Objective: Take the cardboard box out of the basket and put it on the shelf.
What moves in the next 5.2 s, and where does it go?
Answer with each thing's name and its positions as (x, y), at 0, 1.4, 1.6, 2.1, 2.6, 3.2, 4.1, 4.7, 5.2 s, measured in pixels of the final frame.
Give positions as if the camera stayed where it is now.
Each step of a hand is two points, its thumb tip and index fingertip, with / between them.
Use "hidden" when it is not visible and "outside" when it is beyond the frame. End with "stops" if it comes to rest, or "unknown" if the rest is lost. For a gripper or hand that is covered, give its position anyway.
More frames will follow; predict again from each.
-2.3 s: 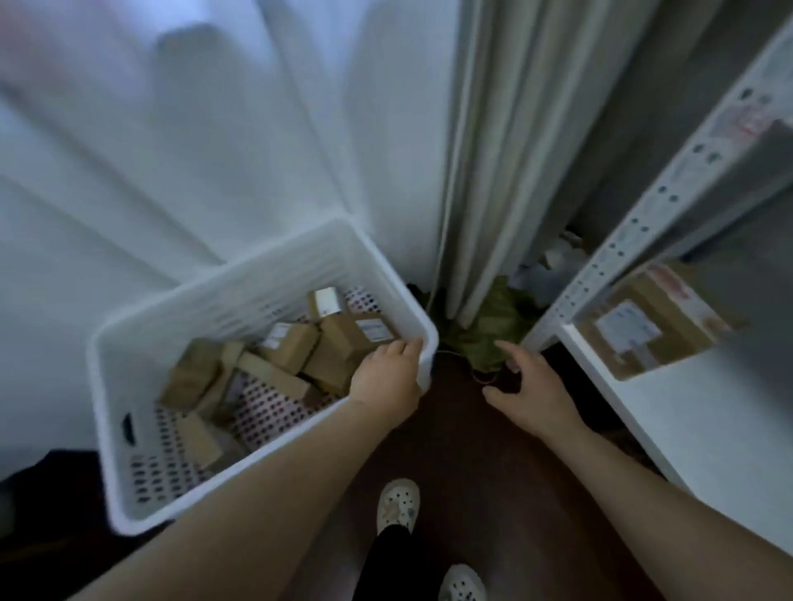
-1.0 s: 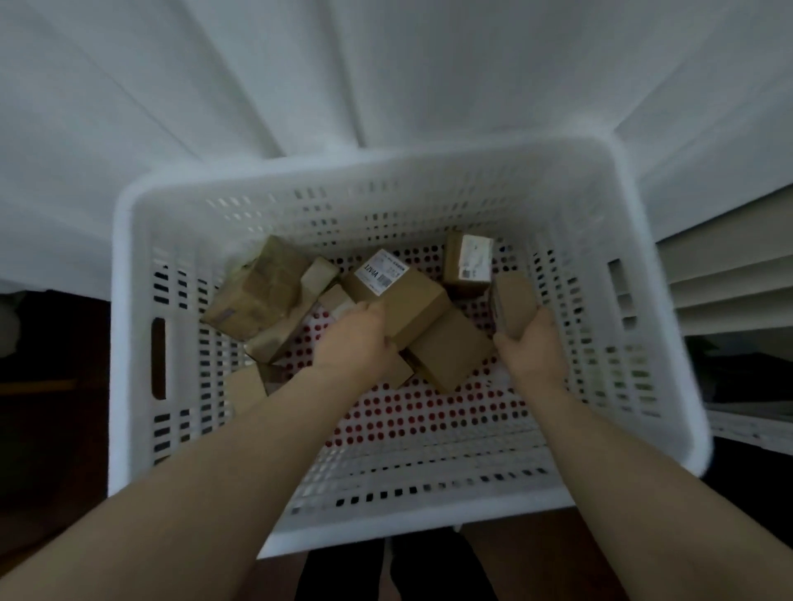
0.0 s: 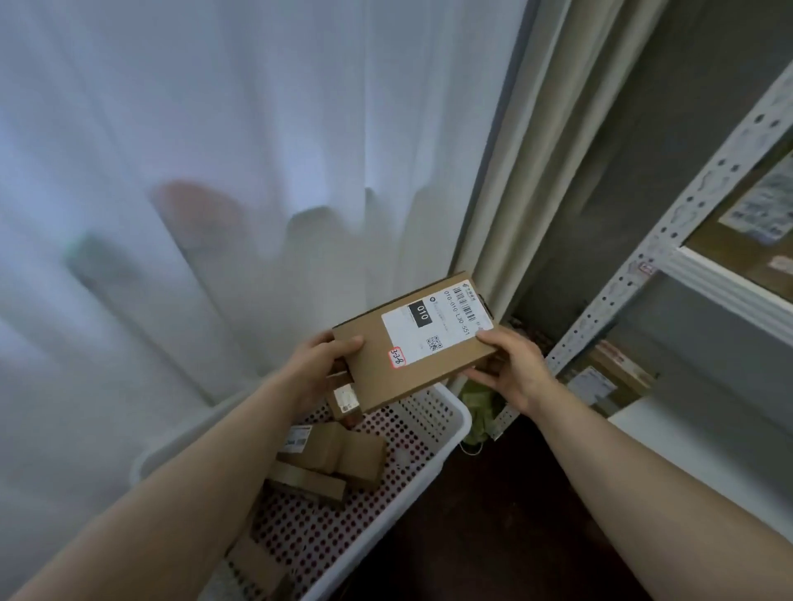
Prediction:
flat brown cardboard box with 010 label: (415, 341) (784, 599) outside outside outside outside outside outside outside
left hand: (364, 345)/(362, 338) outside outside outside outside outside outside outside outside
right hand: (472, 336)/(471, 328) outside outside outside outside outside outside outside outside

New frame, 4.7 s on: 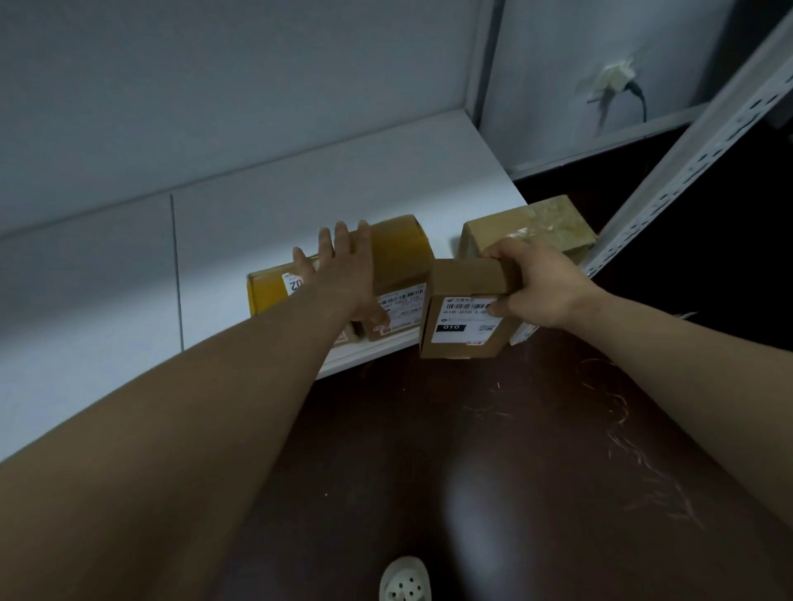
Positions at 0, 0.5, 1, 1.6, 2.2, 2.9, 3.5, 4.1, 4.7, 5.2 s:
flat brown cardboard box with 010 label: (470, 309) (466, 296) (465, 290) (404, 279) (400, 285) (390, 287) (394, 289) outside hidden hidden
small yellow-taped box with 2002 sticker: (283, 292) (280, 296) (258, 307) (211, 323) (217, 318) (217, 318) (217, 318) (217, 318) hidden hidden
larger box with yellow-taped top: (395, 275) (393, 276) (372, 284) (326, 298) (309, 307) (309, 307) (309, 307) (309, 307) hidden hidden
left hand: (387, 326)/(358, 219) (379, 312)/(347, 225) (358, 323)/(330, 232) (311, 343)/(281, 247) (387, 288)/(367, 219) (378, 283)/(365, 244) (370, 300)/(343, 220) outside unknown
right hand: (490, 309)/(478, 259) (487, 297)/(475, 251) (484, 278)/(471, 240) (432, 258)/(408, 224) (430, 281)/(410, 233) (419, 280)/(401, 236) (415, 300)/(417, 206) outside unknown

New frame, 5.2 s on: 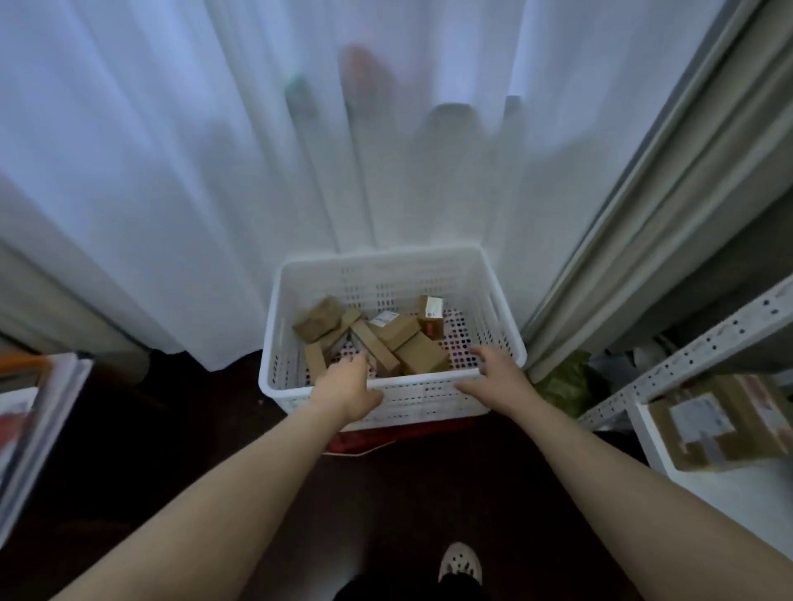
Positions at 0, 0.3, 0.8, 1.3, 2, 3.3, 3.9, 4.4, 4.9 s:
flat brown cardboard box with 010 and 12V4A labels: (394, 330) (394, 330) (394, 330) (395, 326) (399, 226) (536, 254) (590, 264) (659, 423) outside
left hand: (382, 393)/(365, 356) (367, 339)/(352, 311) (367, 310)/(359, 301) (360, 324)/(351, 314) (343, 169)/(352, 204) (447, 232)/(463, 209) (553, 254)/(562, 247) (639, 398)/(652, 388) outside
right hand: (451, 383)/(468, 347) (432, 322)/(442, 305) (404, 318)/(410, 327) (398, 325)/(407, 330) (435, 244)/(444, 221) (606, 272)/(632, 250) (788, 178)/outside outside outside

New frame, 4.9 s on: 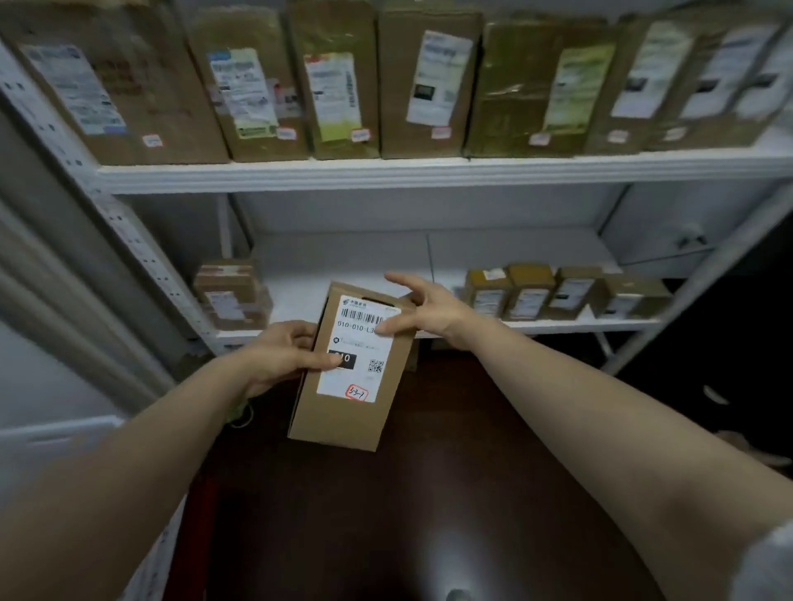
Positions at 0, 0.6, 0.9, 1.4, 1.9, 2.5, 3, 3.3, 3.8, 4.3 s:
flat brown cardboard box with 010 and 12V4A labels: (353, 367) (555, 368) (588, 351) (602, 343) (586, 360) (582, 376) (572, 375) (570, 376) (563, 382) (549, 362)
left hand: (350, 369)/(335, 344) (538, 369)/(524, 333) (546, 330)/(530, 305) (569, 334)/(553, 318) (559, 352)/(541, 338) (546, 364)/(530, 360) (534, 366)/(519, 360) (530, 367)/(516, 362) (547, 366)/(537, 374) (529, 340)/(528, 339)
right hand: (378, 334)/(381, 281) (578, 367)/(578, 340) (594, 350)/(602, 329) (609, 338)/(613, 323) (601, 344)/(609, 346) (603, 354)/(605, 361) (593, 353)/(595, 361) (589, 356)/(596, 360) (585, 359)/(583, 363) (564, 344)/(561, 339)

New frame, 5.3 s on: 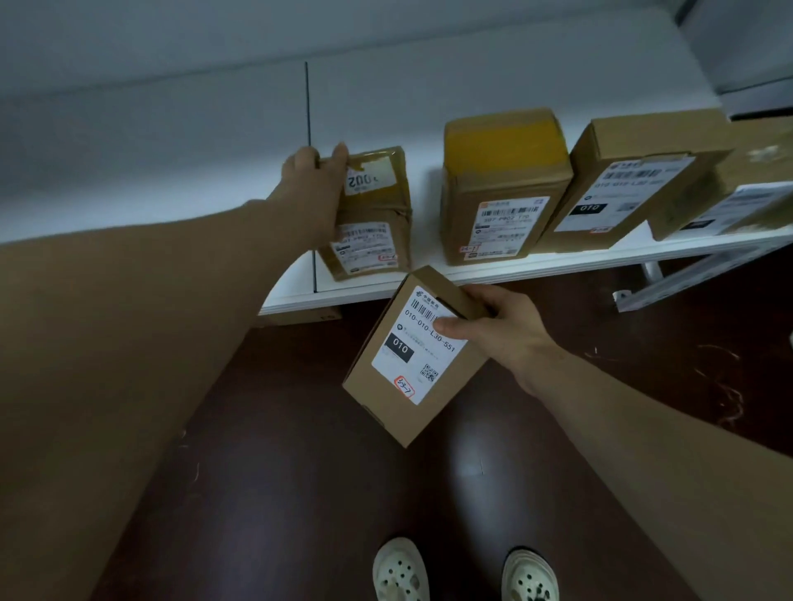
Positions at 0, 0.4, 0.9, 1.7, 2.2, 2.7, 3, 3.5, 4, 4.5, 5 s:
flat brown cardboard box with 010 label: (632, 183) (632, 183) (632, 183) (632, 183) (632, 183) (632, 183) (632, 183) (632, 183) (632, 183) (643, 181) (586, 188)
flat brown cardboard box with 010 and 12V4A labels: (415, 356) (420, 365) (490, 412) (528, 294) (462, 221) (456, 207) (454, 207) (480, 221) stops
small yellow-taped box with 2002 sticker: (368, 213) (354, 227) (345, 207) stops
larger box with yellow-taped top: (502, 187) (502, 187) (511, 188) (407, 344) (383, 360) (385, 357) (387, 355) (469, 416) (745, 378) (778, 302) (728, 247)
left hand: (340, 234)/(342, 141) (392, 235)/(355, 106) (493, 220)/(480, 92) (392, 402)/(381, 256) (368, 413)/(351, 283) (371, 405)/(352, 283) (375, 404)/(356, 283) (455, 471)/(460, 319) (672, 301)/(679, 164) (634, 180)/(648, 92) (583, 167)/(583, 117)
right hand: (432, 325)/(444, 295) (438, 336)/(452, 300) (521, 388)/(527, 355) (556, 289)/(559, 246) (507, 211)/(477, 154) (492, 197)/(463, 119) (495, 198)/(460, 110) (511, 505)/(493, 309) outside outside outside/(791, 173)

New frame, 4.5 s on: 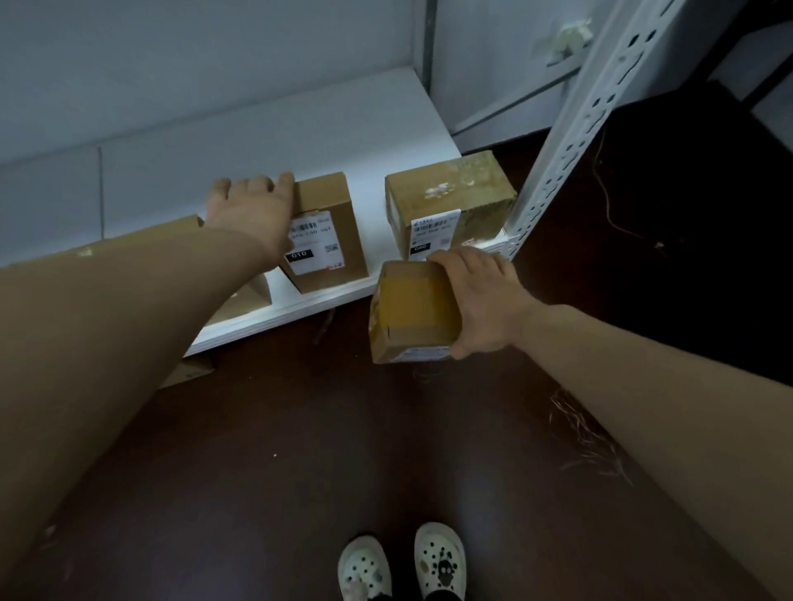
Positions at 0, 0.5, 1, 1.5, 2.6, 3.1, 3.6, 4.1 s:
flat brown cardboard box with 010 label: (318, 233) (287, 242) (271, 246) (261, 250) (264, 248) (294, 267) stops
larger box with yellow-taped top: (416, 312) (371, 275) (351, 258) (335, 251) (336, 221) (341, 218) stops
left hand: (289, 238)/(283, 171) (253, 233)/(251, 193) (227, 242)/(231, 201) (214, 241)/(221, 208) (218, 242)/(220, 207) (343, 242)/(326, 178) unknown
right hand: (441, 352)/(427, 249) (414, 319)/(399, 217) (389, 291)/(371, 196) (364, 277)/(340, 191) (369, 236)/(322, 169) (375, 239)/(334, 167) (381, 225)/(332, 161) (377, 238)/(342, 156)

